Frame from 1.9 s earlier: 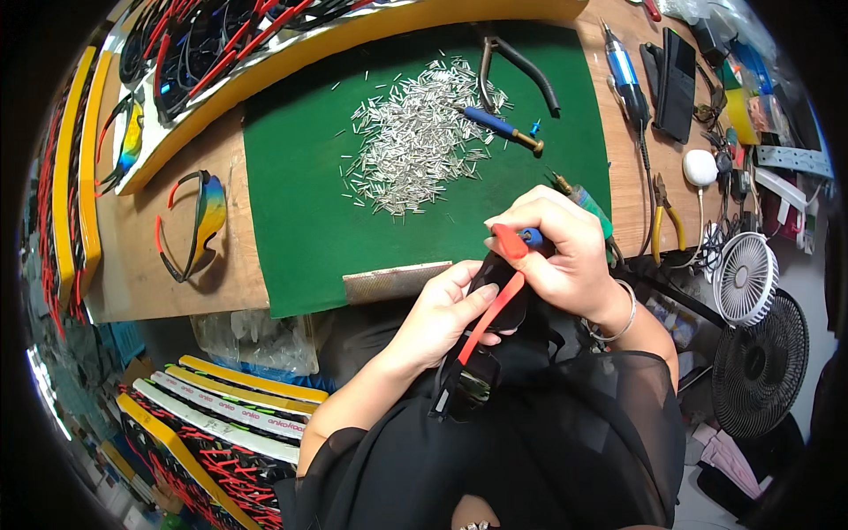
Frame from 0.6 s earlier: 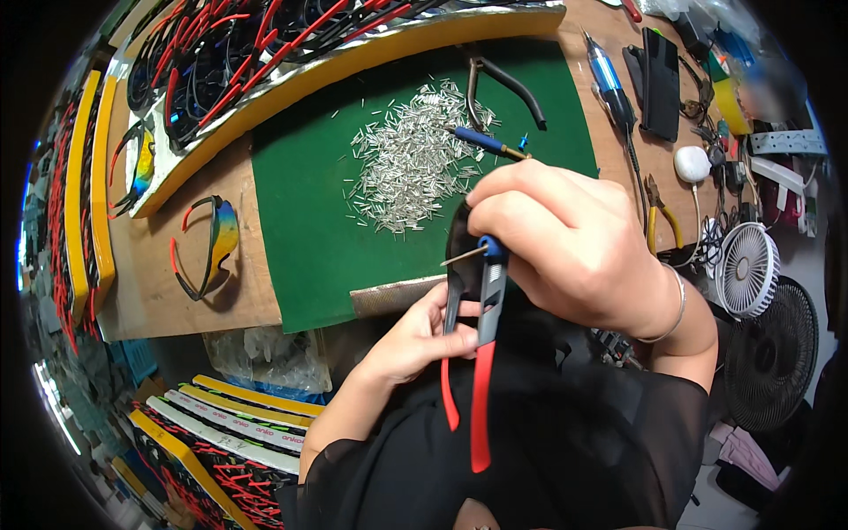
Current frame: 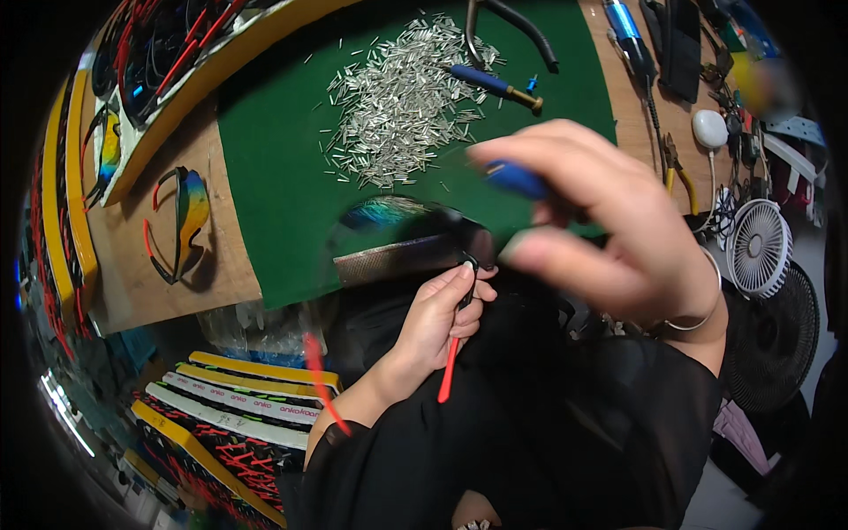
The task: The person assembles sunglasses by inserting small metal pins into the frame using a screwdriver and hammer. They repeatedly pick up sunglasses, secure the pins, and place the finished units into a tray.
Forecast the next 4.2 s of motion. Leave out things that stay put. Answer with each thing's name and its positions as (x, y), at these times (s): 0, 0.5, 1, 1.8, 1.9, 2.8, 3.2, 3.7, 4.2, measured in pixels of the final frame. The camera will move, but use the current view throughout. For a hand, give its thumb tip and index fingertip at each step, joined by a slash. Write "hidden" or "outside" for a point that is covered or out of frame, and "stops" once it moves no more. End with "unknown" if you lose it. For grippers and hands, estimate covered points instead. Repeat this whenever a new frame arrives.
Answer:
mirrored sunglasses with red tips: (391, 232) (392, 219) (400, 232) (392, 258) (391, 256) (408, 250) (399, 283) (395, 258) (401, 256)
blue-handled precision screwdriver: (519, 180) (531, 266) (520, 269) (503, 262) (509, 263) (515, 261) (510, 258) (506, 258) (501, 257)
left hand: (461, 263)/(489, 277) (458, 258)/(485, 269) (467, 258)/(493, 272) (462, 252)/(491, 274) (463, 251)/(491, 275) (462, 248)/(493, 271) (457, 244)/(479, 249) (446, 241)/(469, 266) (452, 246)/(474, 251)
right hand: (524, 237)/(490, 165) (538, 278)/(530, 257) (529, 280)/(522, 261) (513, 274)/(530, 268) (514, 271)/(531, 267) (513, 263)/(526, 253) (523, 244)/(525, 251) (511, 277)/(526, 251) (515, 280)/(523, 249)

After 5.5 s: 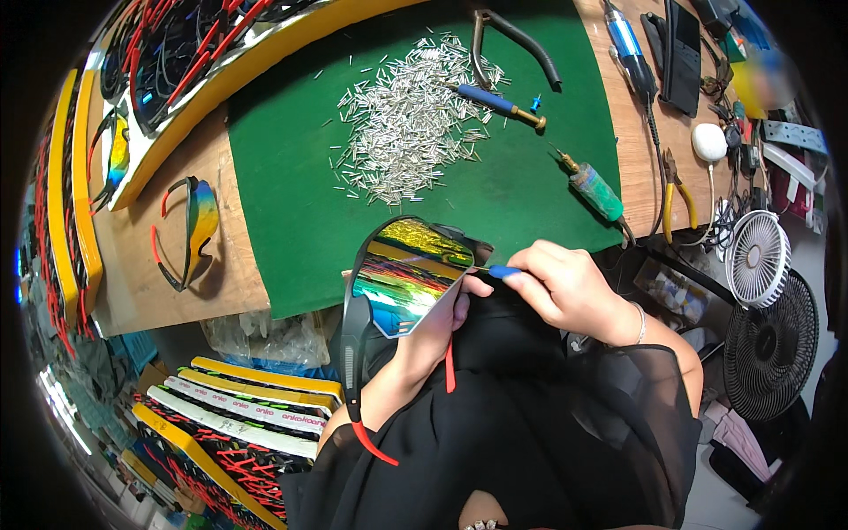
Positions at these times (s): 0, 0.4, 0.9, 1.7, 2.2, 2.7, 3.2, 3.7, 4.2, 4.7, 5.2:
mirrored sunglasses with red tips: (408, 272) (432, 279) (429, 278) (441, 281) (441, 280) (429, 280) (435, 280) (433, 281) (435, 280) (423, 285) (476, 332)
blue-handled precision screwdriver: (505, 273) (514, 276) (504, 275) (517, 277) (515, 275) (516, 275) (517, 277) (515, 277) (518, 278) (539, 269) (501, 265)
left hand: (454, 261)/(473, 276) (446, 259)/(473, 270) (445, 257)/(475, 269) (446, 254)/(478, 272) (442, 255)/(471, 267) (445, 257)/(473, 270) (445, 255)/(476, 277) (442, 256)/(473, 270) (443, 255)/(472, 267) (456, 268)/(481, 271) (483, 307)/(485, 290)
right hand: (510, 295)/(517, 263) (510, 285)/(525, 263) (511, 295)/(519, 262) (515, 296)/(518, 257) (516, 294)/(521, 262) (518, 284)/(524, 263) (515, 291)/(521, 268) (516, 291)/(520, 270) (517, 283)/(526, 269) (536, 286)/(535, 268) (490, 297)/(492, 257)

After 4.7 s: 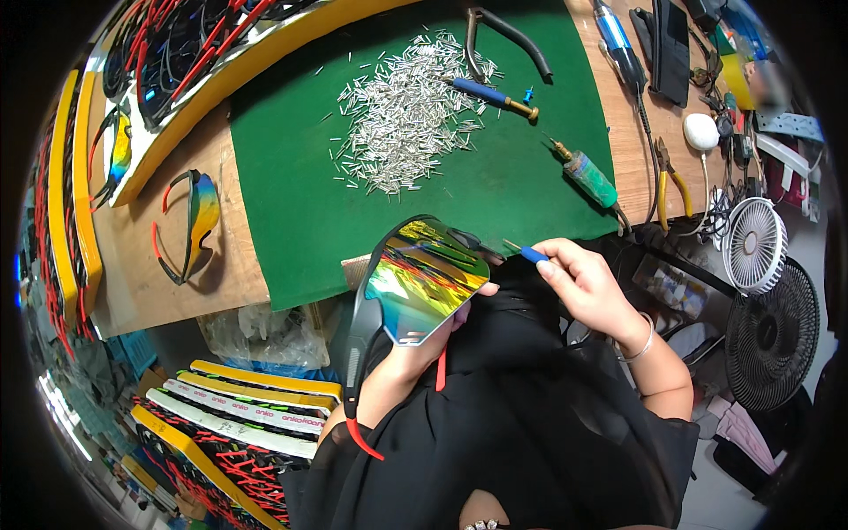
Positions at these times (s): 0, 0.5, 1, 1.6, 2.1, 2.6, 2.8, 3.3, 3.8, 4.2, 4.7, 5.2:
mirrored sunglasses with red tips: (421, 276) (475, 321) (341, 279) (467, 286) (436, 245) (478, 195) (485, 189) (472, 232) (450, 239) (361, 260) (350, 267) (360, 242)
blue-handled precision screwdriver: (535, 257) (498, 252) (531, 255) (521, 67) (530, 72) stops
left hand: (454, 258)/(478, 261) (481, 296)/(483, 280) (430, 260)/(444, 271) (447, 261)/(458, 255) (458, 241)/(483, 252) (471, 274)/(484, 256) (470, 274)/(482, 258) (468, 274)/(484, 271) (463, 270)/(486, 285) (431, 265)/(454, 272) (411, 253)/(433, 260) (436, 256)/(462, 276)
right hand: (534, 274)/(532, 257) (487, 285)/(489, 246) (512, 293)/(511, 255) (527, 79)/(531, 60) (505, 235)/(481, 198) (495, 217)/(492, 221) (491, 217)/(482, 217) (491, 231)/(480, 219) (485, 258)/(478, 243) (571, 177)/(582, 143) (478, 221)/(465, 181) (492, 202)/(475, 164)

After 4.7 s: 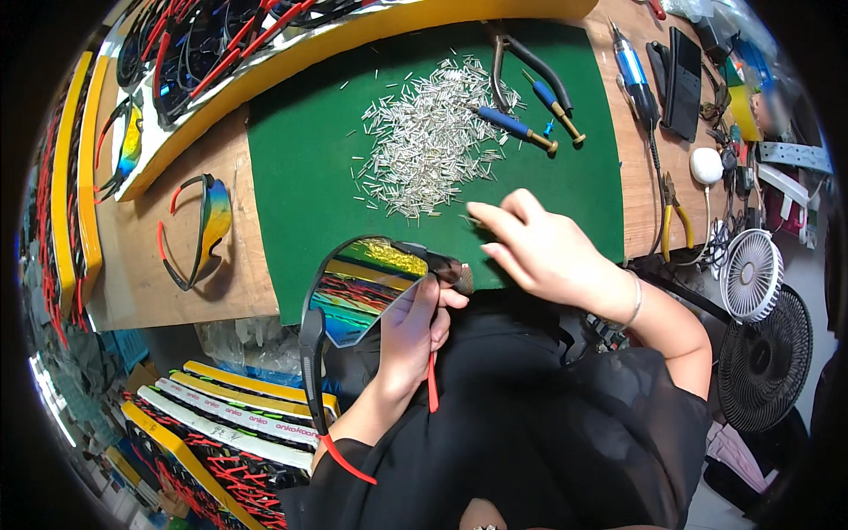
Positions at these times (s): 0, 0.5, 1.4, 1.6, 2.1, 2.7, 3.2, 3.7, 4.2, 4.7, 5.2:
mirrored sunglasses with red tips: (364, 285) (374, 260) (379, 263) (382, 264) (419, 281) (414, 270) (420, 269) (410, 258) (388, 234) (550, 268) (485, 197)
green corded electric screwdriver: hidden hidden (510, 209) (511, 205) (535, 295) (506, 286) (499, 284) (488, 281) (521, 270) (604, 210) (604, 210)
left hand: (426, 275)/(446, 283) (450, 279)/(474, 300) (454, 279)/(476, 300) (452, 276)/(473, 291) (459, 266)/(480, 290) (455, 263)/(479, 285) (454, 262)/(481, 292) (453, 270)/(473, 287) (441, 259)/(461, 270) (485, 283)/(489, 247) (471, 277)/(477, 264)
right hand: (493, 248)/(483, 208) (507, 230)/(494, 192) (499, 224)/(466, 192) (500, 226)/(469, 193) (532, 305)/(497, 282) (521, 288)/(521, 279) (513, 288)/(515, 280) (504, 289)/(507, 282) (533, 279)/(539, 263) (526, 265)/(519, 202) (475, 223)/(461, 212)

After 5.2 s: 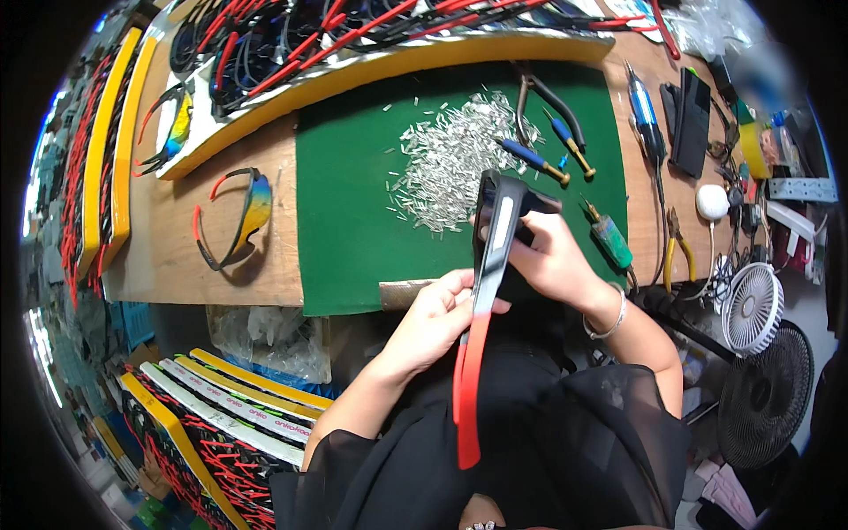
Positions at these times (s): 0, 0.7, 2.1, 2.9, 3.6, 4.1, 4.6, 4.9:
mirrored sunglasses with red tips: (501, 219) (288, 182) (284, 158) stops
mirrored sunglasses with red tips: (252, 216) (252, 216) (476, 279) (420, 248) (440, 240) (447, 252) (449, 258) (451, 261)
blue-handled precision screwdriver: (567, 140) (567, 140) (567, 140) (567, 140) (559, 129) (565, 293) (537, 312) (538, 311)
left hand: (483, 289)/(489, 279) (297, 232)/(259, 205) (449, 291)/(471, 273) (476, 289)/(492, 294) (492, 297)/(509, 312) (492, 300)/(508, 314) (493, 298)/(510, 322) (494, 297)/(511, 323)
right hand: (490, 241)/(479, 231) (485, 246)/(481, 238) (559, 314)/(550, 306) (520, 299)/(510, 283) (558, 136)/(576, 128) (576, 296)/(575, 287) (542, 321)/(543, 308) (537, 316)/(543, 307)

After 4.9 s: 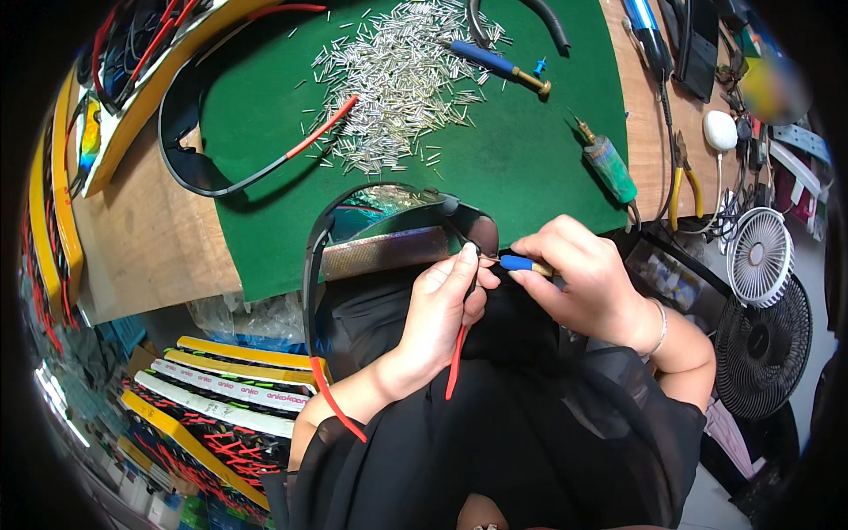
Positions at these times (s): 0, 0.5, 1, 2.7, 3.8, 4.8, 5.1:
mirrored sunglasses with red tips: (401, 208) (373, 251) (375, 243) (396, 231) (404, 228) stops
blue-handled precision screwdriver: (522, 265) (496, 255) (495, 251) (504, 251) (519, 253) stops
right hand: (520, 269)/(528, 256) (513, 271)/(522, 256) (497, 272)/(531, 259) (514, 264)/(537, 250) (515, 262)/(537, 246) (519, 263)/(535, 246) (525, 265)/(534, 245)

